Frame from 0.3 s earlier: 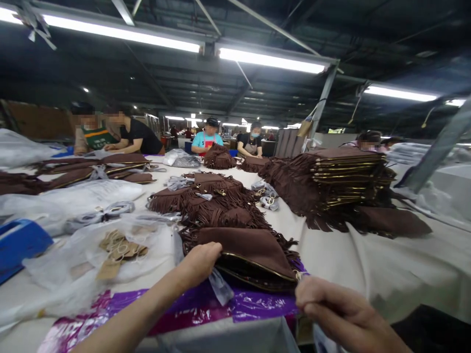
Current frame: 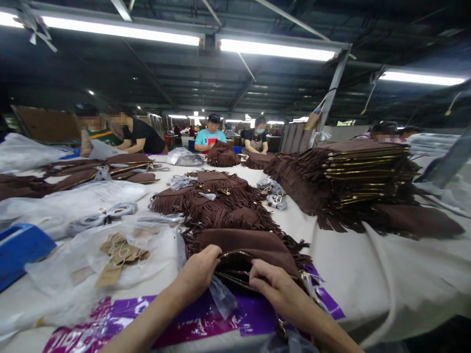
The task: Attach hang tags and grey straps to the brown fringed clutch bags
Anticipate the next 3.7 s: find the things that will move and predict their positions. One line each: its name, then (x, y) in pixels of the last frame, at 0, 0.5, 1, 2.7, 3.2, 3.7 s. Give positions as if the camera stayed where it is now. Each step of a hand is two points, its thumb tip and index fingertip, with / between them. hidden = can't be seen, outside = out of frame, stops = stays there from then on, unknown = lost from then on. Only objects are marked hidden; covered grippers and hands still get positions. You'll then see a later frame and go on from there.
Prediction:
brown fringed clutch bag: (247, 257) (239, 256) (241, 259) (238, 252) (234, 248) (231, 245)
left hand: (216, 260)/(222, 262) (234, 300)/(235, 295) (243, 300)/(245, 302) (262, 269)/(274, 263) unknown
right hand: (252, 280)/(257, 291) (254, 266)/(256, 276) (282, 262)/(288, 273) (284, 281)/(282, 287) unknown

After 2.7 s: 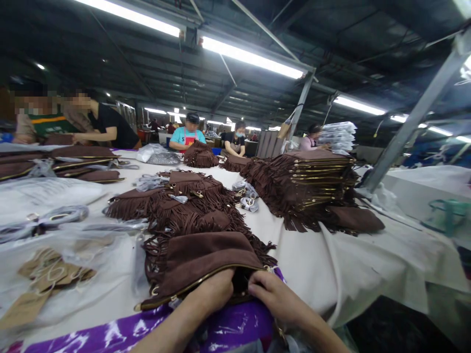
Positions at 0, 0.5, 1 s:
brown fringed clutch bag: (206, 263) (202, 259) (199, 255)

